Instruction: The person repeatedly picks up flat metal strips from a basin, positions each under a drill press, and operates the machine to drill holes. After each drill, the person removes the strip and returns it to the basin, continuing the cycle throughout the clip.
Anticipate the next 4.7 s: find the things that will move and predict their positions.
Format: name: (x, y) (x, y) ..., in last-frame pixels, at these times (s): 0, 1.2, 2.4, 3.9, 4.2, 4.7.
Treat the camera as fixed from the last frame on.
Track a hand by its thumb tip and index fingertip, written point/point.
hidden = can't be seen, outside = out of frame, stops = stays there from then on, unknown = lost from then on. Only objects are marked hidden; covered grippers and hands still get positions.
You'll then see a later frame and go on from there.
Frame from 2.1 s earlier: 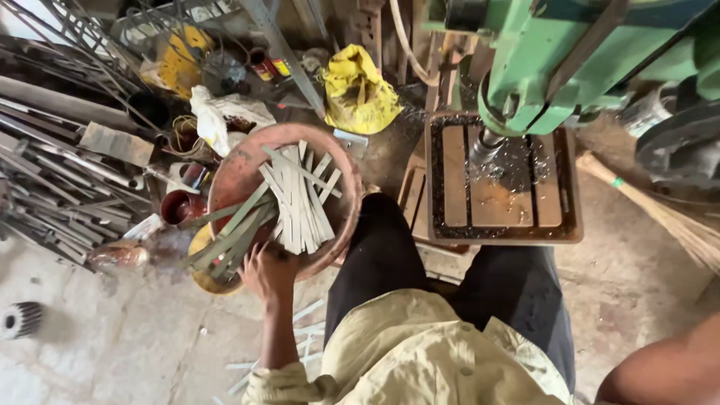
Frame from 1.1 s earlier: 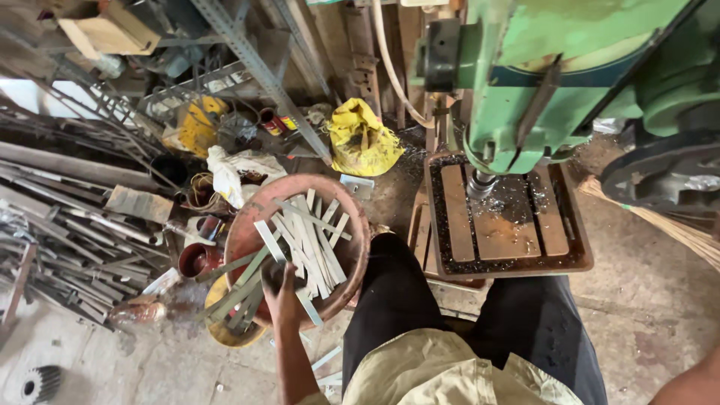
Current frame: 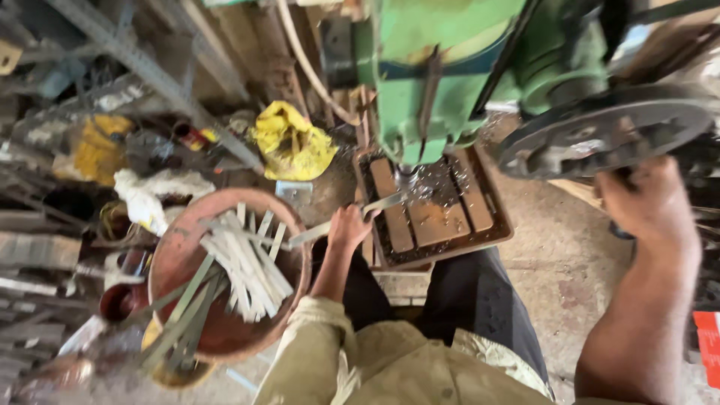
flat metal strip: (347, 220) (342, 212) (346, 212) (341, 206) (335, 210) (337, 216)
drill press feed lever with black knobs: (621, 191) (589, 174) (591, 160) (587, 152) (571, 146) (616, 181)
left hand: (378, 208)/(358, 212) (377, 205)/(353, 206) (376, 201)/(357, 197) (370, 196)/(345, 205) (369, 198)/(344, 203) (358, 199)/(342, 207)
right hand: (603, 169)/(600, 165) (579, 148)/(579, 139) (574, 138)/(591, 108) (573, 133)/(591, 97) (563, 125)/(587, 92) (597, 162)/(601, 155)

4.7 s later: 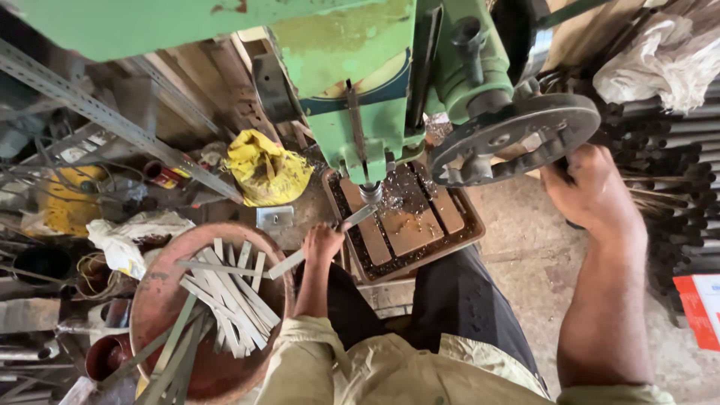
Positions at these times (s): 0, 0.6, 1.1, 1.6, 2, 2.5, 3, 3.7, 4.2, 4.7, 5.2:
flat metal strip: (322, 242) (287, 231) (312, 233) (319, 228) (318, 228) (318, 228) (322, 231) (321, 228) stops
drill press feed lever with black knobs: (568, 180) (573, 180) (567, 180) (566, 182) (563, 184) (549, 183) (543, 176) (540, 167) (542, 161) (539, 160) (535, 157)
left hand: (340, 223)/(325, 233) (287, 229)/(277, 226) (322, 225)/(315, 224) (334, 220)/(327, 219) (333, 222)/(327, 221) (336, 222)/(326, 221) (338, 223)/(331, 222) (346, 216)/(330, 227) (350, 216)/(338, 212) (350, 215)/(335, 214) (346, 211)/(334, 215)
right hand: (548, 164)/(551, 158) (552, 160)/(554, 160) (549, 163)/(549, 161) (545, 165)/(541, 145) (539, 161)/(536, 144) (526, 156)/(531, 129) (523, 155)/(521, 146) (526, 146)/(526, 139) (525, 140)/(531, 116) (525, 140)/(528, 114) (521, 135)/(529, 104)

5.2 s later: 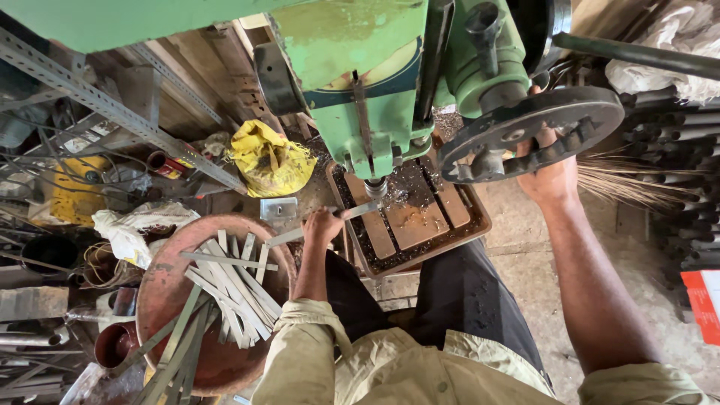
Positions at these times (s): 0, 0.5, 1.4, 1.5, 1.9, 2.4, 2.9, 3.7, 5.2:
flat metal strip: (323, 224) (326, 227) (309, 248) (296, 267) hidden hidden hidden hidden hidden
flat metal strip: hidden hidden hidden hidden hidden (231, 295) (223, 300) (346, 247) hidden
drill press feed lever with black knobs: (538, 153) (534, 151) (565, 169) (571, 169) (576, 170) (580, 171) (581, 163) (581, 178) (562, 121)
left hand: (348, 210)/(336, 215) (350, 212)/(334, 220) (324, 238)/(317, 243) (304, 260)/(297, 265) (236, 350)/(218, 355) (253, 294)/(233, 299) (229, 300)/(226, 299) (362, 238)/(345, 225) unknown
right hand: (523, 131)/(530, 99) (521, 130)/(518, 116) (543, 150)/(547, 147) (548, 151)/(552, 145) (551, 162)/(554, 170) (553, 148)/(556, 167) (551, 147)/(554, 161) (555, 166)/(552, 162) (540, 108)/(550, 92)

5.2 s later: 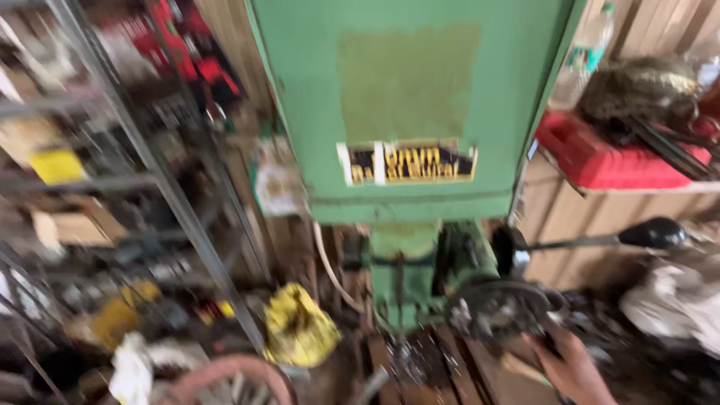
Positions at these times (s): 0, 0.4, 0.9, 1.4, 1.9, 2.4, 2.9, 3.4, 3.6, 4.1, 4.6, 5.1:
drill press feed lever with black knobs: (551, 351) (563, 376) (591, 390) (575, 397) (554, 395) (543, 390) (543, 388) (544, 389) (542, 387) (538, 385) (547, 387) (581, 391)
right hand: (529, 340)/(534, 328) (539, 362)/(534, 350) (550, 371)/(564, 383) (547, 380)/(548, 386) (535, 376)/(524, 363) (520, 369)/(520, 360) (519, 369)/(524, 359) (518, 367)/(523, 358) (517, 366)/(522, 359) (521, 361)/(515, 349) (530, 368)/(524, 356) (548, 373)/(558, 383)

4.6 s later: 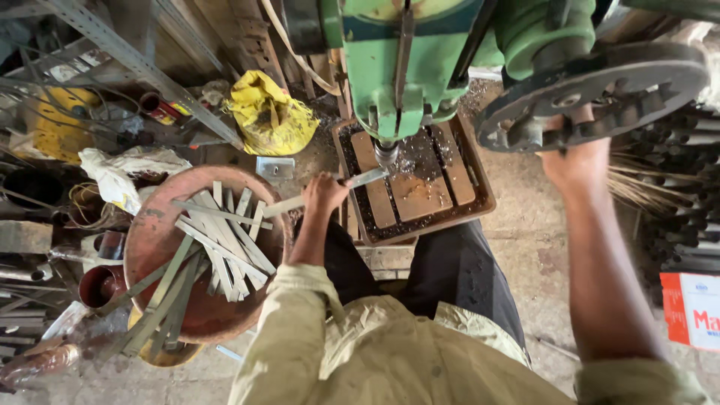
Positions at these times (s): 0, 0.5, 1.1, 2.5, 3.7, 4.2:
flat metal strip: (324, 192) (246, 172) (328, 191) stops
drill press feed lever with black knobs: (566, 139) (620, 151) (612, 156) (563, 147) (559, 140) (558, 139)
left hand: (348, 181)/(337, 187) (252, 166)/(235, 161) (319, 191)/(296, 192) (339, 181)/(328, 178) (344, 190)/(340, 189) (345, 185)/(335, 186)
right hand: (555, 116)/(556, 101) (588, 126)/(591, 138) (585, 141)/(587, 152) (555, 120)/(554, 110) (549, 117)/(547, 103) (553, 116)/(546, 102)

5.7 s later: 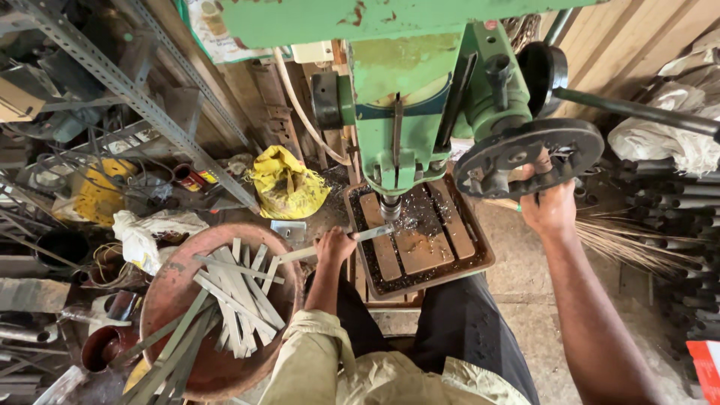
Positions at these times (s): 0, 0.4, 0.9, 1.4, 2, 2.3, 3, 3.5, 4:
flat metal strip: (336, 243) (333, 243) (279, 317) hidden hidden hidden hidden hidden hidden
flat metal strip: hidden hidden hidden (225, 304) (214, 295) (325, 262) (330, 251) (334, 255) (334, 257)
drill press feed lever with black knobs: (540, 187) (545, 193) (596, 212) (581, 216) (577, 219) (574, 213) (572, 215) (560, 208) (550, 203)
left hand: (354, 236)/(343, 237) (354, 234)/(344, 236) (293, 305)/(286, 310) (238, 302)/(222, 312) (226, 294)/(216, 293) (333, 251)/(327, 255) (356, 236)/(343, 241) (358, 239)/(342, 249) (356, 241)/(349, 242)
right hand: (527, 167)/(524, 147) (532, 175)/(535, 145) (561, 186)/(563, 203) (557, 182)/(561, 211) (557, 191)/(552, 193) (551, 201)/(548, 171) (548, 184)/(543, 170) (539, 185)/(541, 185) (538, 179)/(536, 182)

